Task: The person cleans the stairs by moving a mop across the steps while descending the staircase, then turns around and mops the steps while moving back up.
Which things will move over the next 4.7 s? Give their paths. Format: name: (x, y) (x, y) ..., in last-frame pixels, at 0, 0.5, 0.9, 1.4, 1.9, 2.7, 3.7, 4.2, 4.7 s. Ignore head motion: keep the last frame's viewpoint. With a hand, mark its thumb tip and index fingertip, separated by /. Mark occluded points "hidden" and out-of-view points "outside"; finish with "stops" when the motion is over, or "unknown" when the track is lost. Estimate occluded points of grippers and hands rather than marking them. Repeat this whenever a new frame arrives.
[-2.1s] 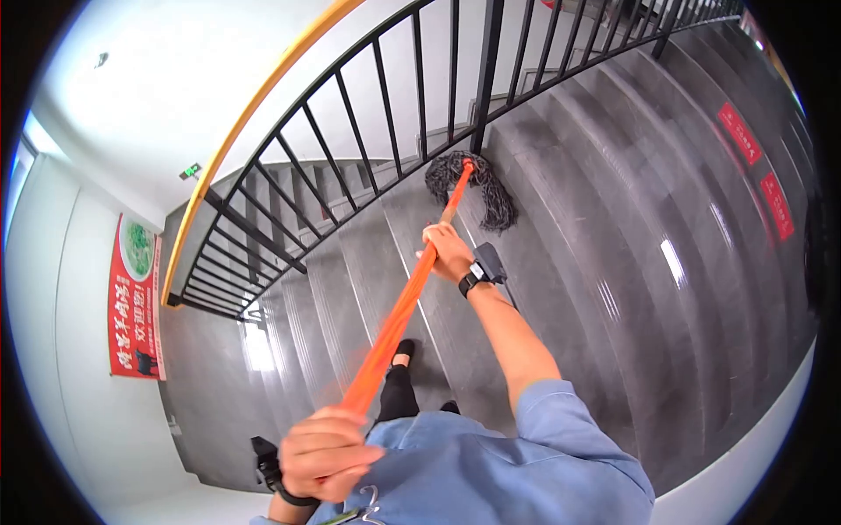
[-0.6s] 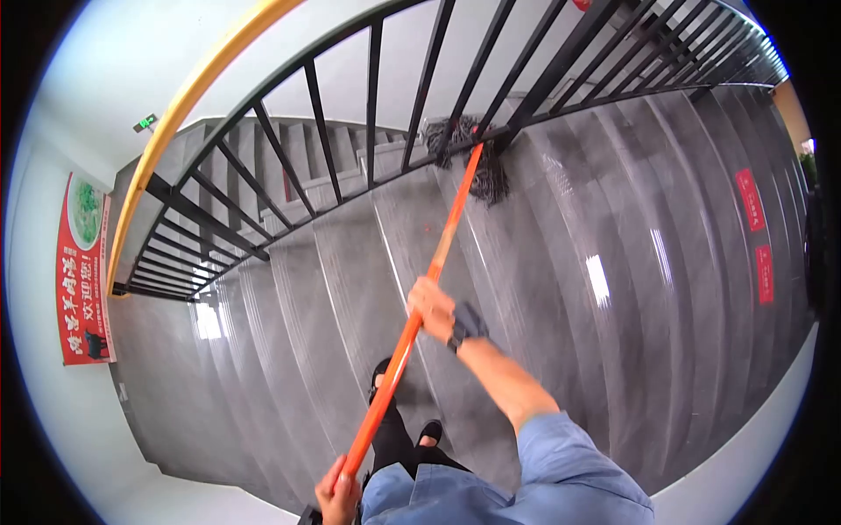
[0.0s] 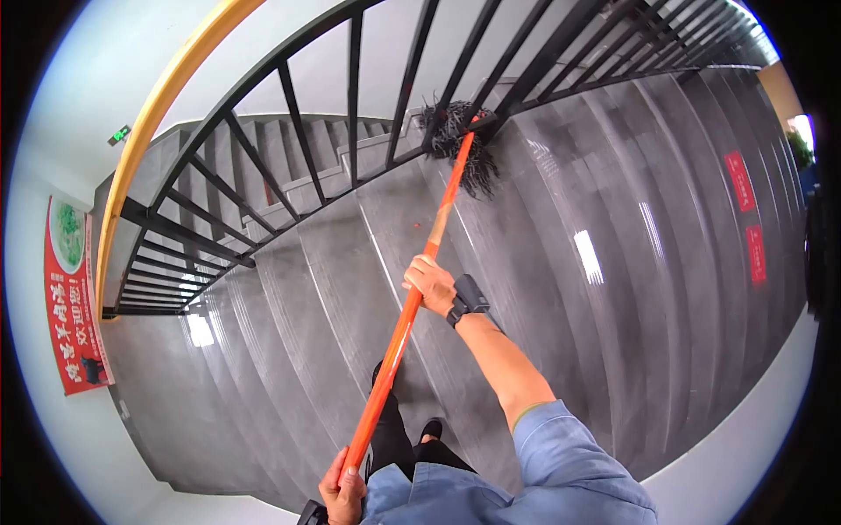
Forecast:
orange-handled string mop: (432, 248) (422, 370) (496, 485) (600, 493) (531, 473) (327, 456) outside (447, 492) (481, 509)
left hand: (347, 472)/(345, 451) outside unknown
right hand: (407, 287)/(411, 286) (370, 454)/(380, 451) outside (574, 481)/(580, 481) (481, 453)/(486, 455) (315, 378)/(320, 377) (489, 509)/(492, 512) (388, 478)/(398, 481) unknown

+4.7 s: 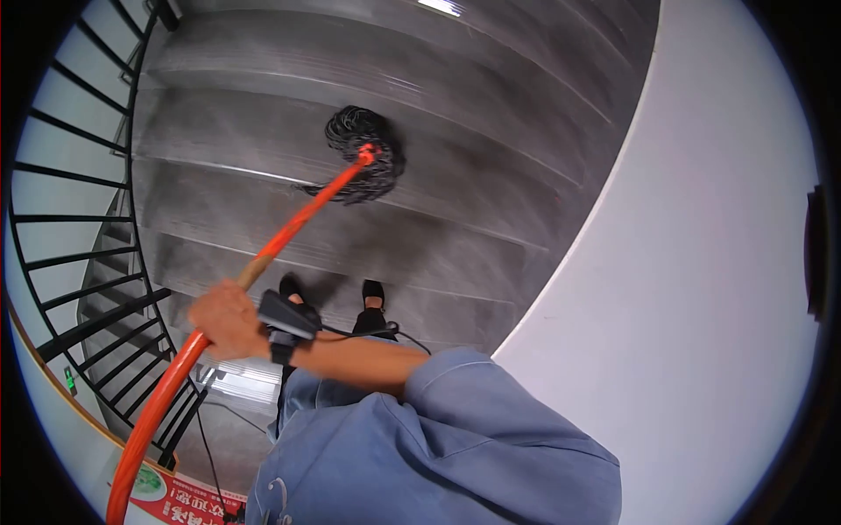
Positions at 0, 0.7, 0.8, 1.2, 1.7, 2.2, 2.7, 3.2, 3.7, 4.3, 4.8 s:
orange-handled string mop: (341, 254) (474, 244) (439, 266) (374, 317) (441, 243) (316, 280) (416, 278) (340, 274) (77, 297) (90, 301) (442, 249)

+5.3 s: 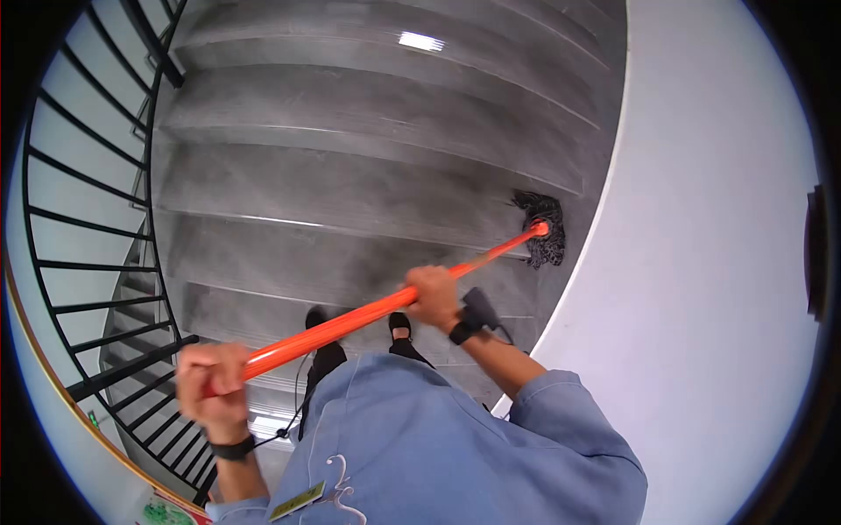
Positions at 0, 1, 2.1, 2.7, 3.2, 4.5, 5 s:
orange-handled string mop: (394, 302) (128, 297) (320, 215) (204, 178) (292, 232) hidden hidden
left hand: (194, 369)/(210, 370) (314, 456)/(275, 454) (385, 248)/(386, 240) (206, 185)/(203, 174) (339, 250)/(327, 249) unknown
right hand: (400, 291)/(411, 291) (175, 323)/(189, 316) (685, 384)/(661, 396) (318, 218)/(320, 219) (595, 340)/(575, 356) unknown

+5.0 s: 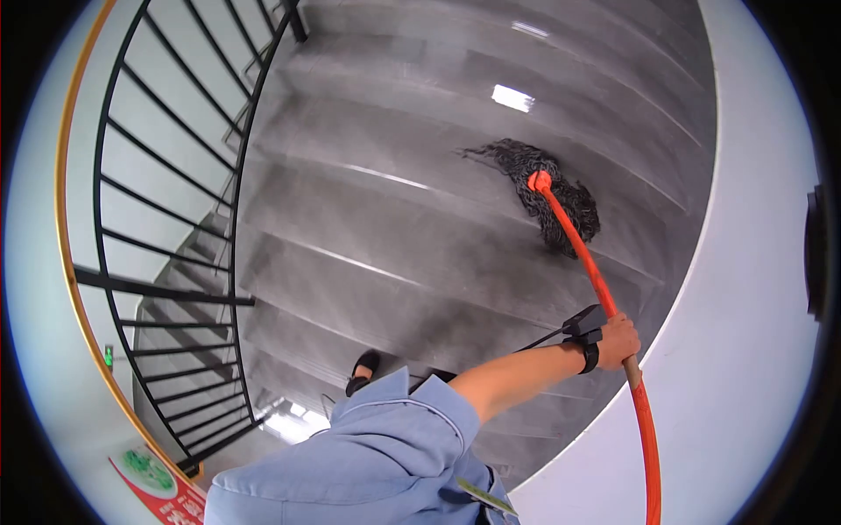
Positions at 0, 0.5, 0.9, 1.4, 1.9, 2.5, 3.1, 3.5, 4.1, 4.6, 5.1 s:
orange-handled string mop: hidden (368, 255) (244, 267) (325, 276) (394, 282) (320, 286) (493, 399) (359, 276) (409, 337) (647, 382) (685, 403)

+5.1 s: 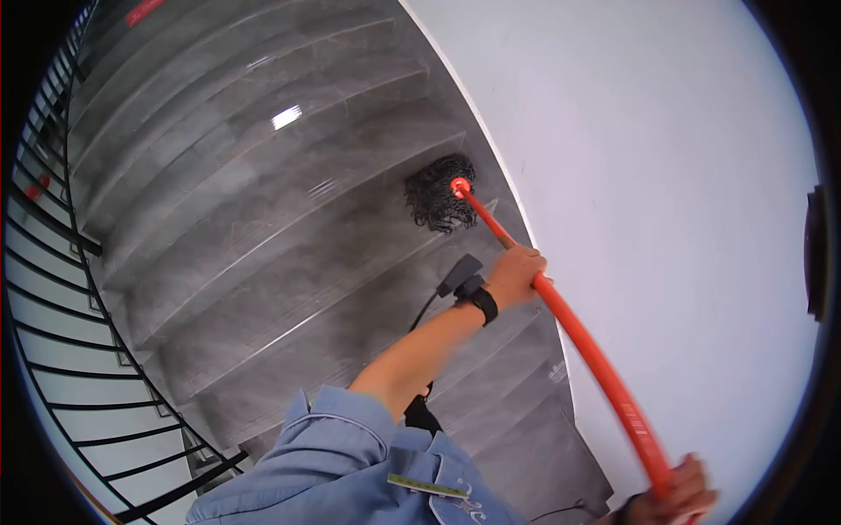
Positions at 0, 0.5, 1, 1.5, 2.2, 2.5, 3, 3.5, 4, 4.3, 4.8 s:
orange-handled string mop: (544, 287) (345, 416) (174, 435) (340, 388) (218, 491) (148, 398) (231, 399) (268, 362) (392, 244) (410, 294) (405, 372)
left hand: (549, 284)/(535, 277) (359, 402)/(345, 401) (191, 406)/(186, 410) (371, 347)/(363, 347) (291, 482)/(215, 325) (128, 487)/(127, 462) outside unknown

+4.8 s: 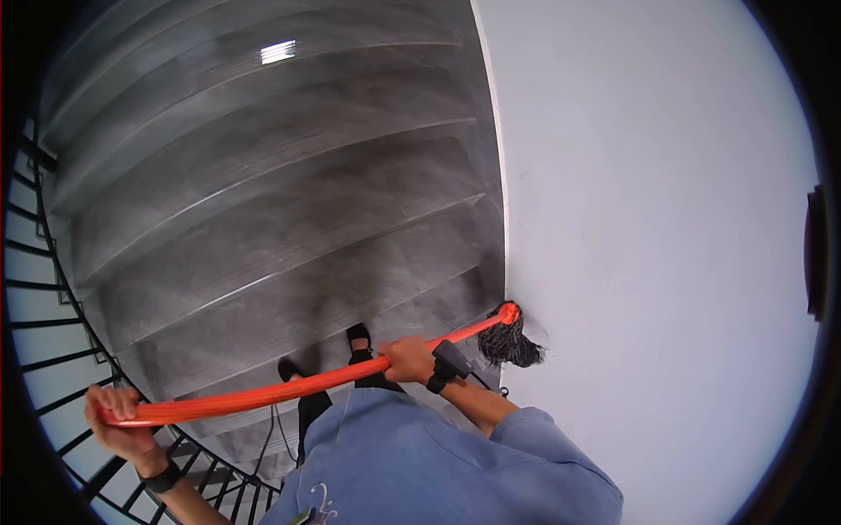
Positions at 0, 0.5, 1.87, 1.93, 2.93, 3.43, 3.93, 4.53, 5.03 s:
orange-handled string mop: (371, 366) (413, 226) (488, 267) (512, 256) (583, 170) (435, 328) (452, 374) (606, 226) (579, 324)
left hand: (85, 398)/(102, 411) (196, 517)/(208, 511) (727, 472)/(707, 486) unknown
right hand: (385, 361)/(384, 355) (387, 216)/(394, 209) (448, 301)/(450, 290) (470, 297)/(469, 287) (550, 188)/(551, 186) (412, 378)/(412, 370) (442, 423)/(441, 415) (556, 222)/(563, 221) (556, 324)/(556, 320)

